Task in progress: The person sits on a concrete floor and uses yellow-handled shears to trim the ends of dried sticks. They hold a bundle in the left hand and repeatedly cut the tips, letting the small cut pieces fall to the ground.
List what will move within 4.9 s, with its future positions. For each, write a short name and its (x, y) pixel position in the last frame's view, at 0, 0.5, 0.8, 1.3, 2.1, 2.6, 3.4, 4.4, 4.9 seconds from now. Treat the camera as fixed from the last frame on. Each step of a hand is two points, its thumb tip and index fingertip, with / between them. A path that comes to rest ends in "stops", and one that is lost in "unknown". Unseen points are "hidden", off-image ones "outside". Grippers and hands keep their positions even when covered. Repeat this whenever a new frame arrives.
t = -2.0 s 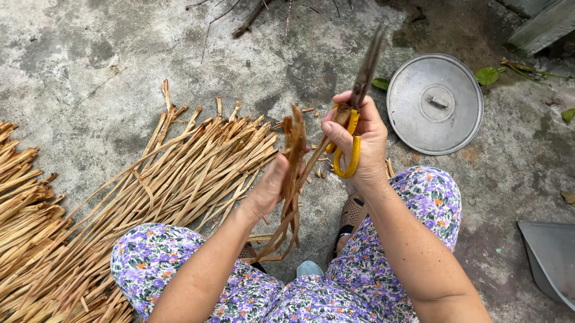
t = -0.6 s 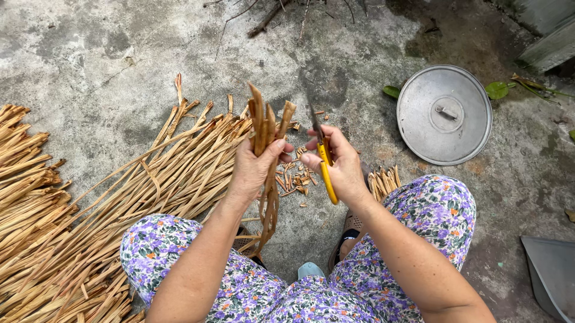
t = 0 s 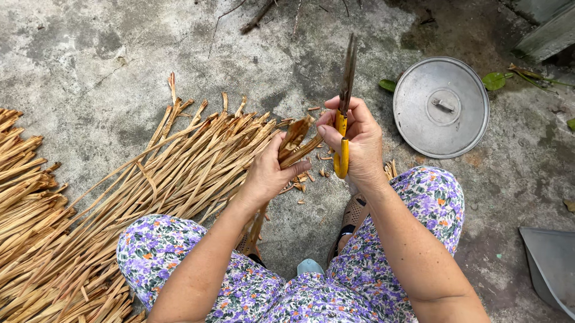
yellow-handled shears: (342, 114) (342, 123) (338, 125) (296, 132) (491, 201) outside hidden (400, 103) (322, 114)
bundle of dried sticks: (277, 166) (269, 169) (268, 171) (274, 160) (464, 138) outside hidden hidden hidden
bundle of dried sticks: hidden hidden hidden hidden hidden hidden hidden (235, 144) (277, 139)
left hand: (307, 165)/(292, 139) (299, 160)/(293, 143) (296, 159)/(291, 138) (293, 128)/(284, 106) (285, 154)/(293, 129) (262, 178)/(254, 151) (235, 176)/(231, 164) (260, 137)/(251, 128) (271, 137)/(298, 129)
right hand: (319, 129)/(327, 104) (315, 137)/(321, 102) (314, 145)/(318, 116) (287, 158)/(299, 112) unknown

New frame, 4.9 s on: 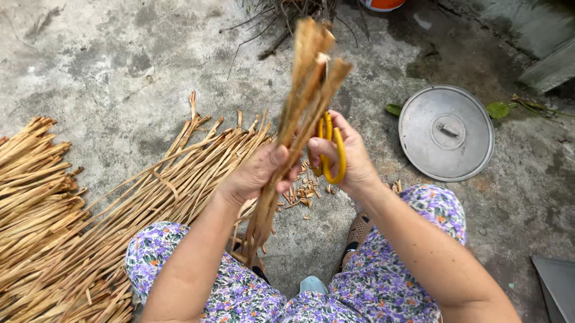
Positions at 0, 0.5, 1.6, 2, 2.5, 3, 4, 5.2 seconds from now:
yellow-handled shears: (327, 133) (366, 100) (345, 152) (352, 147) (330, 158) (316, 163) (343, 146) (315, 161)
bundle of dried sticks: (286, 153) (296, 161) (285, 182) (281, 171) (284, 167) (291, 171) (297, 179) (288, 172)
left hand: (281, 149)/(305, 145) (306, 174)/(309, 166) (308, 181)/(313, 162) (295, 159)/(300, 147) (288, 145)/(292, 140) (298, 150)/(296, 141) (320, 167)/(317, 146) (292, 148)/(289, 142)
right hand: (313, 139)/(315, 115) (345, 111)/(353, 92) (338, 172)/(338, 131) (337, 165)/(344, 131) (309, 174)/(327, 140) (296, 179)/(315, 144) (319, 155)/(336, 127) (297, 188)/(315, 140)

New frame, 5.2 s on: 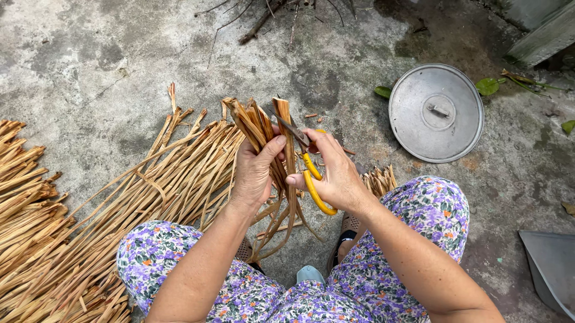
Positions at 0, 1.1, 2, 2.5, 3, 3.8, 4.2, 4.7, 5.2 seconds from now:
yellow-handled shears: (305, 153) (307, 153) (324, 133) (341, 122) (333, 128) (302, 154) (297, 155) (318, 144) (328, 125)
bundle of dried sticks: (278, 166) (278, 166) (293, 175) (293, 172) (286, 172) (273, 167) (272, 167) (279, 169) (284, 171)
left hand: (281, 140)/(277, 134) (279, 143)/(277, 136) (307, 162)/(311, 144) (294, 155)/(304, 144) (301, 156)/(297, 148) (277, 139)/(273, 135) (273, 137)/(271, 136) (287, 139)/(285, 136) (298, 154)/(300, 140)
right hand: (289, 183)/(305, 131) (290, 164)/(293, 143) (303, 149)/(318, 122) (315, 141)/(324, 115) (313, 142)/(320, 121) (283, 182)/(302, 133) (279, 170)/(291, 142) (294, 155)/(305, 132) (305, 139)/(313, 119)

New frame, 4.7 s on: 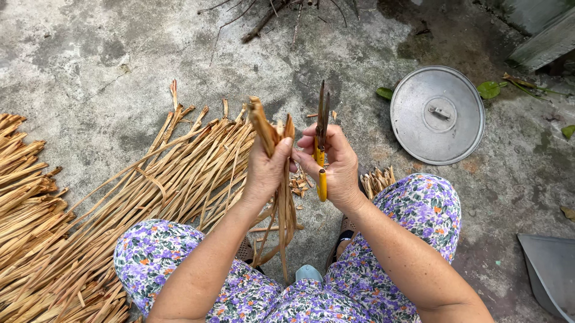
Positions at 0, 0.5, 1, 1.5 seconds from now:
yellow-handled shears: (321, 144) (331, 125) (327, 128) (332, 125)
left hand: (289, 138)/(287, 135) (300, 154)/(302, 140) (289, 156)/(292, 148) (290, 146)/(290, 133)
right hand: (296, 155)/(308, 132) (307, 139)/(315, 118) (304, 147)/(309, 122) (304, 142)/(315, 111)

